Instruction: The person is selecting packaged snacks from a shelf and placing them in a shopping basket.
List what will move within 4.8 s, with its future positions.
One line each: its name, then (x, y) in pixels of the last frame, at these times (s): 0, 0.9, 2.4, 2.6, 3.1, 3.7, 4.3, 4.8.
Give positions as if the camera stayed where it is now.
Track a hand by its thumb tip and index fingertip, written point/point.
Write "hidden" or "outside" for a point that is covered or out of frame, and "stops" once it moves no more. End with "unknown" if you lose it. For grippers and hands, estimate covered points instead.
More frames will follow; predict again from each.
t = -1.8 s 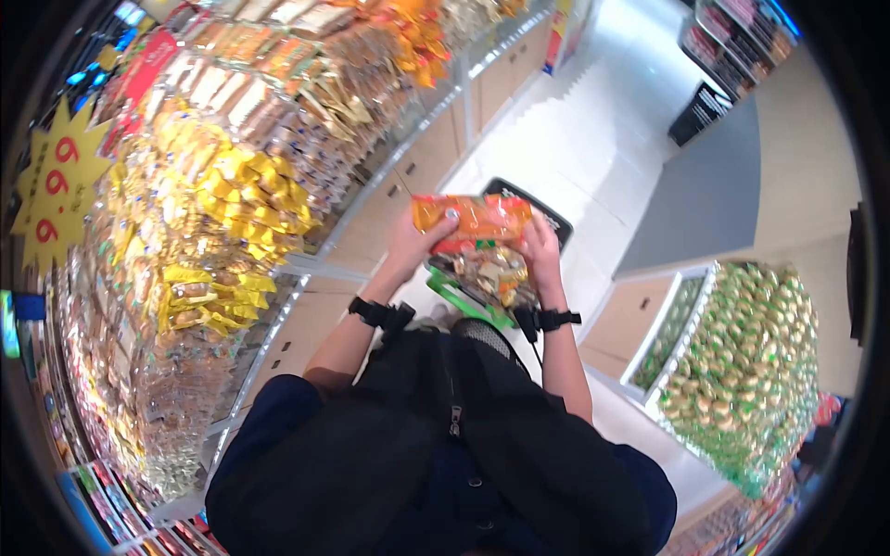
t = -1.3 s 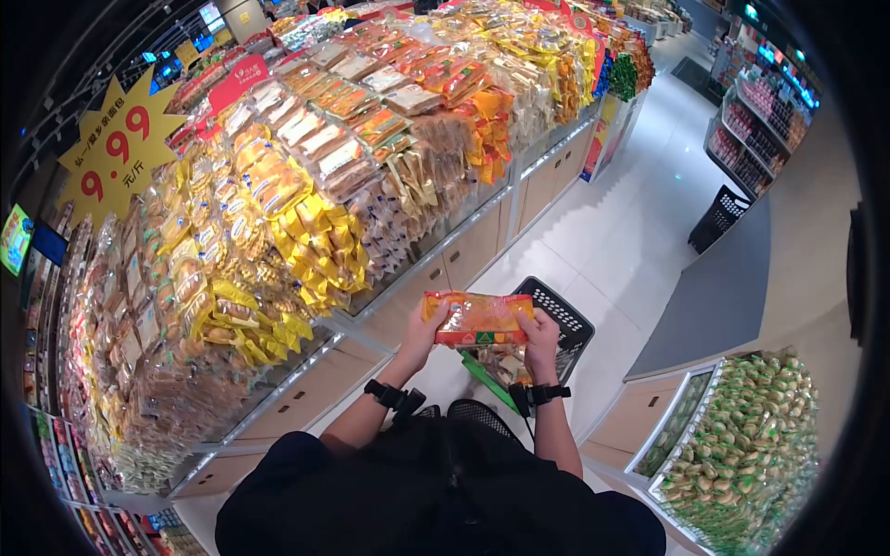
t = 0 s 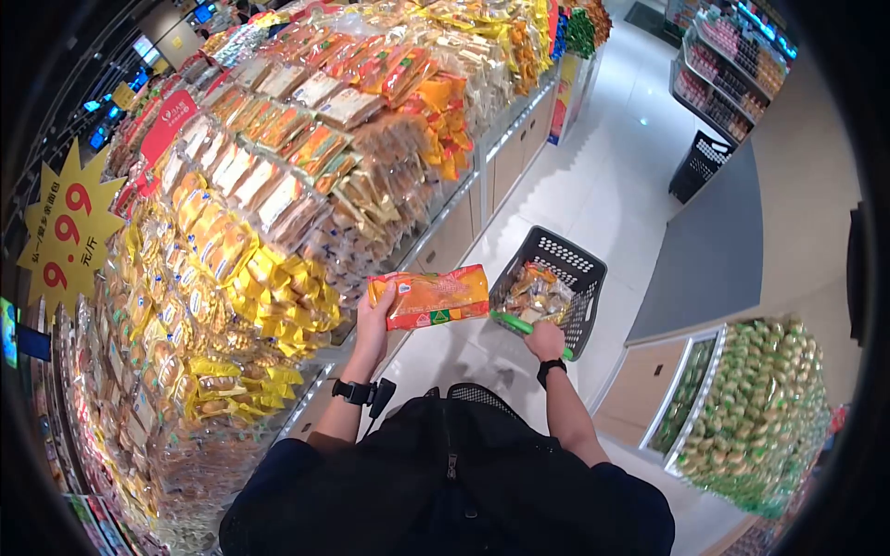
black shopping basket with green handle: (548, 292) (573, 196) (593, 157) (592, 159) (600, 161) (602, 174) (579, 218) (566, 253)
orange and red snack packet: (430, 297) (413, 69) (372, 18) (372, 20) (374, 29) (428, 1) hidden hidden
left hand: (388, 280)/(395, 276) (365, 80)/(358, 82) (370, 26)/(366, 13) (380, 27)/(376, 12) (392, 32)/(374, 33) (471, 38)/(461, 41) (515, 243)/(511, 246) (518, 302)/(515, 291)
right hand: (526, 335)/(534, 337) (572, 239)/(578, 238) (592, 189)/(599, 191) (593, 191)/(600, 193) (595, 191)/(602, 193) (595, 200)/(604, 200) (557, 245)/(566, 247) (543, 293)/(548, 293)

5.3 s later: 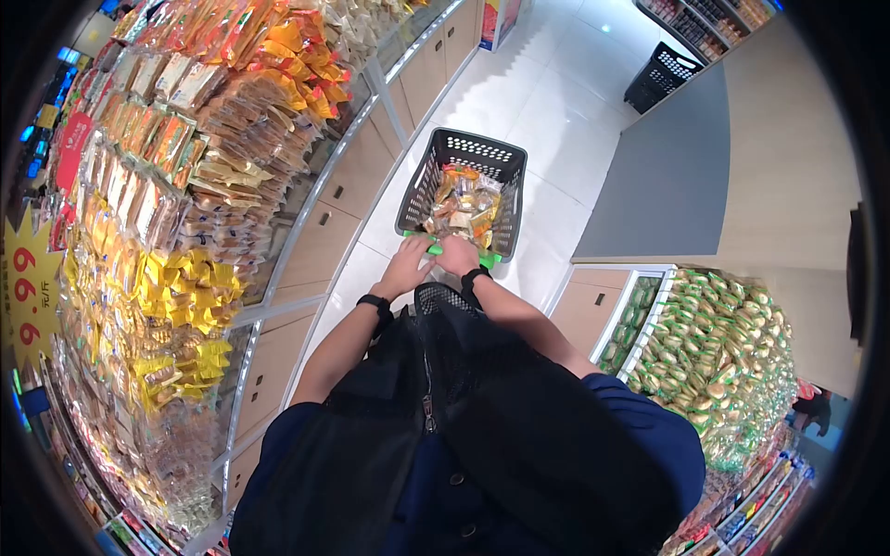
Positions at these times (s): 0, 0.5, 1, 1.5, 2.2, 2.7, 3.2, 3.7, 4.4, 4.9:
black shopping basket with green handle: (463, 195) (459, 204) (455, 203) (450, 199) (449, 174) (448, 167) (468, 166) (468, 166) (473, 164) (487, 134)
orange and red snack packet: hidden hidden hidden hidden (443, 152) (445, 145) (452, 102) (341, 130) (316, 122) (278, 40)
left hand: (434, 260)/(434, 238) (422, 285)/(429, 258) (407, 278)/(415, 265) (421, 252)/(416, 258) (432, 222)/(421, 219) (430, 205)/(419, 204) (439, 167)/(436, 170) (322, 121)/(348, 119) (321, 123)/(315, 109) (282, 50)/(266, 31)
right hand: (431, 257)/(442, 249) (433, 280)/(432, 269) (456, 262)/(456, 261) (442, 227)/(448, 234) (451, 164)/(454, 163) (452, 157)/(457, 151) (462, 123)/(464, 107) (381, 179)/(361, 155) (438, 211)/(442, 200) (468, 158)/(470, 153)

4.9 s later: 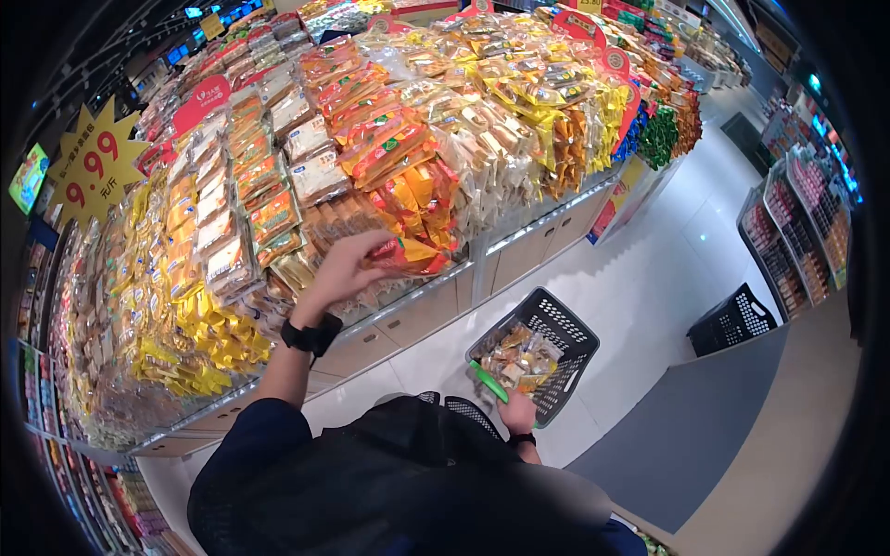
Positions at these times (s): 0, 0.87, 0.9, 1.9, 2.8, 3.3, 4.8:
black shopping basket with green handle: (534, 354) (544, 338) (543, 337) (544, 340) (518, 360) (480, 387) (384, 455)
orange and red snack packet: (396, 256) (370, 77) (369, 76) (447, 80) hidden hidden hidden
left hand: (394, 269)/(391, 235) (381, 83)/(376, 65) (381, 87)/(377, 69) (457, 122)/(465, 102) (291, 444)/(300, 422) (179, 439)/(180, 446) (242, 462)/(250, 460)
right hand: (500, 396)/(505, 391) (516, 365)/(521, 363) (517, 364)/(521, 363) (524, 371)/(528, 371) (469, 400)/(476, 392) (409, 436)/(418, 430) (283, 498)/(292, 494)

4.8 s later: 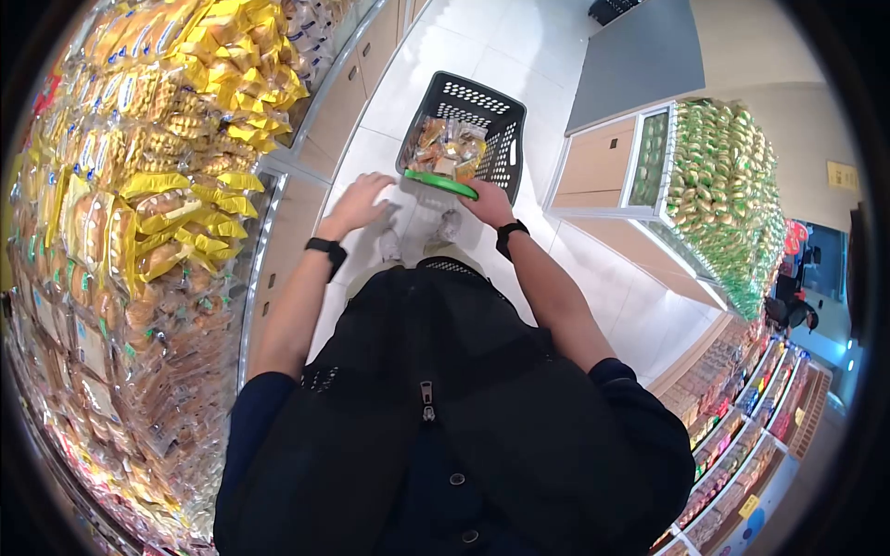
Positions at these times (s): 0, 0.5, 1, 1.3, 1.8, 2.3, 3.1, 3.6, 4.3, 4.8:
black shopping basket with green handle: (463, 138) (451, 160) (468, 159) (488, 141) (489, 109) (480, 78) (455, 88) (458, 79) (493, 53) (516, 65)
clear packet of white sandwich bread: hidden hidden hidden hidden hidden hidden (443, 127) (440, 131) (487, 48) (527, 25)
left hand: (383, 198)/(391, 181) (418, 227)/(425, 210) (453, 221)/(451, 216) (466, 193)/(465, 191) (464, 158)/(471, 156) (482, 130)/(474, 134) (461, 118)/(459, 113) (462, 111)/(459, 107) (487, 82)/(478, 86) (524, 34)/(501, 23)
right hand: (460, 193)/(461, 182) (460, 236)/(470, 229) (481, 231)/(477, 226) (495, 205)/(491, 198) (499, 169)/(498, 164) (493, 109)/(490, 121) (442, 126)/(441, 126) (447, 131)/(443, 130) (493, 49)/(489, 42) (527, 38)/(538, 17)

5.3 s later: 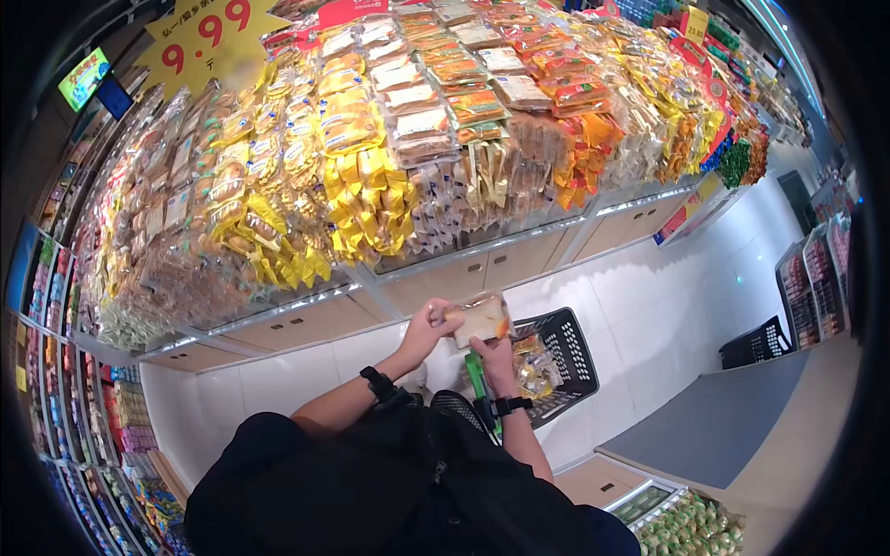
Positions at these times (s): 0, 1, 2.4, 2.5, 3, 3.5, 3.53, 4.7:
black shopping basket with green handle: (545, 366) (528, 347) (590, 335) (582, 344) (543, 360) (515, 354) (514, 355) (452, 401)
clear packet of white sandwich bread: (477, 320) (379, 118) (400, 56) (402, 55) (369, 66) hidden hidden hidden
left hand: (459, 318)/(453, 305) (351, 104)/(353, 104) (412, 57)/(405, 48) (412, 57)/(406, 47) (435, 188)/(435, 179) (398, 359)/(401, 352) (400, 360)/(406, 353) (378, 429)/(393, 414)
right hand: (467, 340)/(476, 319) (485, 347)/(491, 337) (538, 320)/(548, 320) (531, 331)/(541, 333) (495, 336)/(504, 334) (472, 369)/(479, 367) (470, 371)/(478, 369) (399, 435)/(405, 431)

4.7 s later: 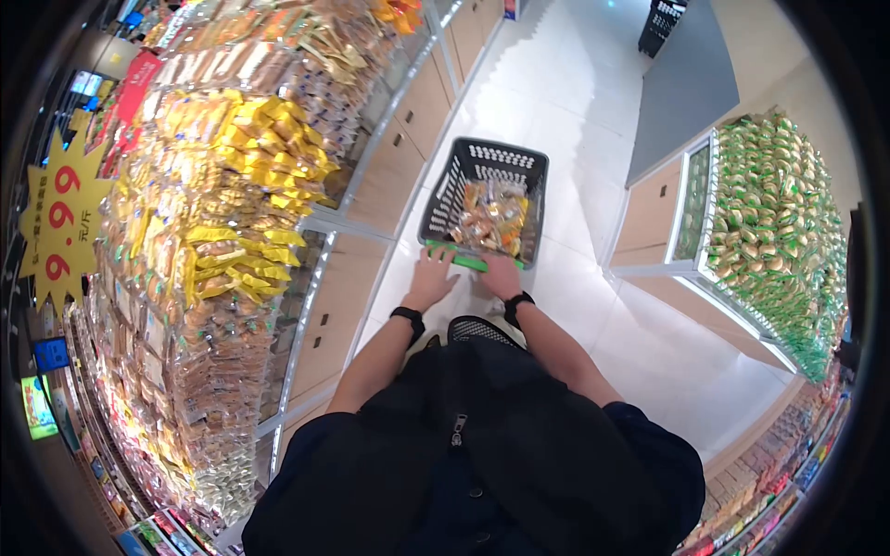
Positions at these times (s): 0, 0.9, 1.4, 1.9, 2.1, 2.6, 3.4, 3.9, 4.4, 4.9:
black shopping basket with green handle: (485, 202) (391, 338) (397, 386) (400, 429) (392, 452) (373, 477) (349, 486) (365, 464) (371, 439) (352, 388)
left hand: (458, 274)/(453, 248) (387, 387)/(386, 373) (383, 423)/(385, 412) (388, 462)/(385, 445) (384, 483)/(382, 472) (365, 494)/(366, 487) (348, 511)/(345, 502) (360, 490)/(358, 483) (370, 479)/(371, 475) (349, 437)/(351, 434)
right hand: (477, 263)/(478, 256) (422, 382)/(428, 378) (411, 424)/(418, 415) (417, 454)/(421, 445) (409, 471)/(419, 465) (381, 497)/(394, 489) (370, 505)/(376, 501) (378, 494)/(388, 489) (383, 480)/(389, 476) (364, 442)/(370, 440)

